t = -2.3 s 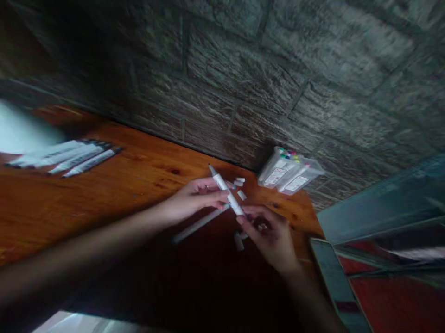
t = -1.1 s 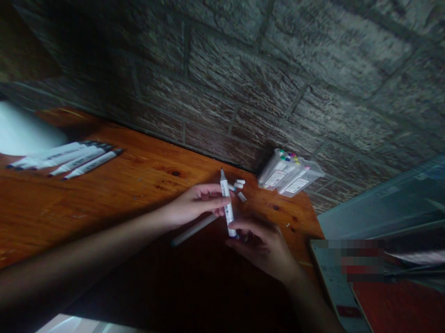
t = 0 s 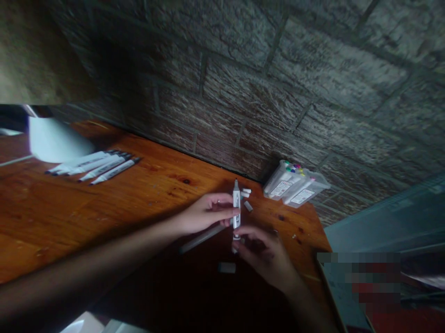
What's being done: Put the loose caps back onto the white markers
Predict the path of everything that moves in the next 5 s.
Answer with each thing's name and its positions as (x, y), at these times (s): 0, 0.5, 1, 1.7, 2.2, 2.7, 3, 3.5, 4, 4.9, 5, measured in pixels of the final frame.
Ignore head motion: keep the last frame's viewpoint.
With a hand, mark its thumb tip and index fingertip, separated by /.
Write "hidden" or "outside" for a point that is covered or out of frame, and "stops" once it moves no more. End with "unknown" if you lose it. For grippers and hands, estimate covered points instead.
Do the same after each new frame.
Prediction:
white marker with purple end: (236, 211) (239, 207) (241, 216) (268, 209) (277, 212) (275, 205) (273, 201) (269, 206) (239, 210) (220, 200) (221, 201)
left hand: (241, 213)/(242, 211) (243, 218)/(245, 216) (244, 220)/(249, 212) (232, 191)/(226, 202) (225, 184)/(216, 202) (226, 186)/(219, 200) (231, 197)/(224, 209) (239, 207)/(239, 208) (239, 197)/(240, 205) (225, 180)/(228, 188) (228, 182)/(231, 190)
right hand: (236, 246)/(233, 237) (242, 236)/(251, 231) (244, 230)/(240, 221) (273, 214)/(263, 212) (281, 211)/(267, 210) (277, 206)/(271, 216) (278, 207)/(270, 205) (270, 211)/(271, 204) (251, 223)/(250, 219) (268, 218)/(266, 217) (270, 218)/(269, 218)

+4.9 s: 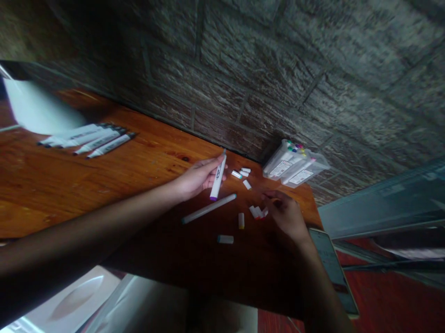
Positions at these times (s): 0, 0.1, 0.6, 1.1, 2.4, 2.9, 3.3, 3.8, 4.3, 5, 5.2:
white marker with purple end: (218, 177) (219, 177) (208, 160) (217, 177) (218, 186) (218, 190) (220, 198) stops
white cap with red top: (265, 212) (265, 212) hidden hidden (254, 200) (253, 201) (251, 202) (249, 202) (248, 203) (252, 200) (251, 199)
left hand: (224, 157)/(227, 165) (226, 159)/(229, 168) (219, 150)/(218, 156) (229, 180)/(232, 180) (224, 189)/(228, 188) (227, 193)/(229, 193) (230, 198)/(230, 198) (230, 197)/(230, 197) stops
right hand: (264, 195)/(262, 195) (266, 195)/(265, 196) (260, 202)/(258, 199) (260, 197)/(259, 194) (254, 199)/(254, 196) (253, 199)/(252, 197) (251, 200)/(250, 198) (250, 201)/(248, 200) (249, 201)/(248, 201) (253, 198)/(251, 200) (252, 199)/(251, 200)

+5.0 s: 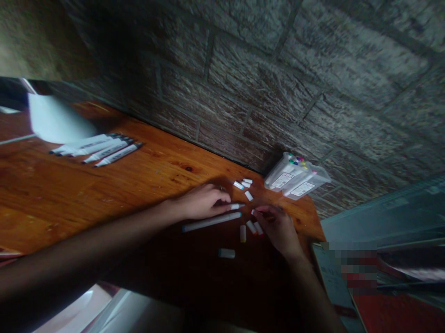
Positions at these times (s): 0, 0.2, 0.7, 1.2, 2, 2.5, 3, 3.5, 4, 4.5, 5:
white marker with purple end: (222, 208) (222, 206) (223, 207) (223, 208) (224, 208) (224, 208) (225, 215) (223, 212) (222, 210) (238, 196) (237, 198)
white cap with red top: (254, 212) (253, 211) (251, 212) (250, 214) (249, 214) (248, 215) (247, 217) (249, 216) (252, 210) (269, 198) (275, 199)
left hand: (231, 208)/(228, 209) (232, 208)/(229, 209) (232, 208)/(229, 209) (232, 208)/(229, 209) (231, 210)/(230, 211) (232, 211)/(230, 211) (231, 217)/(233, 217) unknown
right hand: (255, 210)/(253, 212) (255, 211)/(253, 213) (252, 213)/(251, 213) (252, 214)/(249, 214) (252, 214)/(248, 216) (250, 216)/(247, 217) (249, 216)/(246, 217) (249, 217)/(246, 217) (254, 210)/(253, 207) (267, 207)/(267, 198) (276, 204)/(278, 194)

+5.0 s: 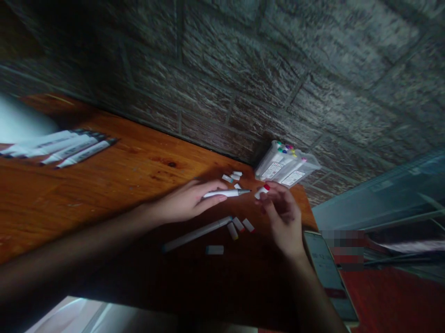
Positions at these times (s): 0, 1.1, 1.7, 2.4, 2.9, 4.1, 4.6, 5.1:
white marker with purple end: (222, 193) (241, 232) (232, 201) (237, 191) (225, 207) (214, 194) (215, 193) (215, 187)
white cap with red top: (263, 191) hidden (258, 199) (267, 196) (243, 209) (251, 205) (246, 203) (247, 206)
left hand: (226, 199)/(233, 196) (230, 236)/(241, 228) (229, 206)/(236, 200) (227, 200)/(229, 189) (228, 213)/(229, 203) (226, 197)/(229, 194) (225, 196)/(232, 192) (222, 192)/(223, 190)
right hand: (264, 196)/(266, 186) (279, 189)/(254, 197) (269, 195)/(262, 207) (273, 191)/(270, 209) (245, 199)/(254, 226) (254, 209)/(249, 201) (248, 208)/(248, 201) unknown

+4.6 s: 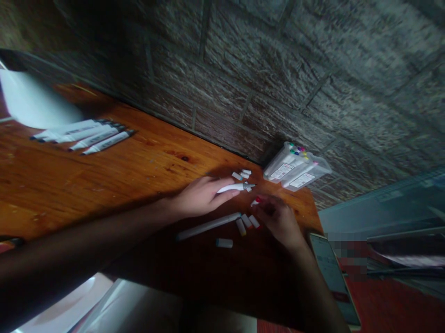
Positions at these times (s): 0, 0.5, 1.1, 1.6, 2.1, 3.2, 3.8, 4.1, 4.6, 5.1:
white marker with teal ends: (209, 226) (209, 226) (209, 226) (205, 234) hidden (221, 202) (239, 190) (256, 208) (255, 205) (252, 204)
white cap with coral top: (254, 221) (254, 221) (251, 226) (252, 224) (253, 222) (240, 225) (251, 222) (256, 221) stops
left hand: (238, 193)/(243, 190) (234, 189)/(234, 187) (227, 190)/(228, 186) (234, 225)/(228, 222) unknown

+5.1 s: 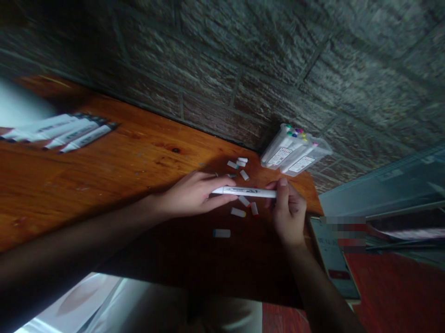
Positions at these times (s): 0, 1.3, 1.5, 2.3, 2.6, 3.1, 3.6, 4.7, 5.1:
white marker with teal ends: (246, 191) (234, 175) (235, 180) (239, 181) (239, 180) (232, 186) (221, 161) (232, 187) (238, 189)
white cap with teal top: (222, 233) (234, 211) (278, 185) (277, 178) (275, 178) (265, 191) (262, 192) (233, 224) (233, 224)
left hand: (233, 198)/(235, 192) (226, 180)/(230, 177) (226, 185)/(231, 182) (229, 189)/(235, 186) (229, 188)/(235, 184) (229, 192)/(235, 189) (223, 170)/(227, 166) (230, 193)/(237, 188) (232, 193)/(241, 185)
right hand: (281, 179)/(266, 190) (233, 221)/(235, 215) (277, 184)/(272, 180) (280, 180)/(279, 176) (278, 181)/(277, 176) (257, 194)/(259, 186) (254, 199)/(254, 193) (256, 198)/(256, 186) (258, 190)/(252, 195)

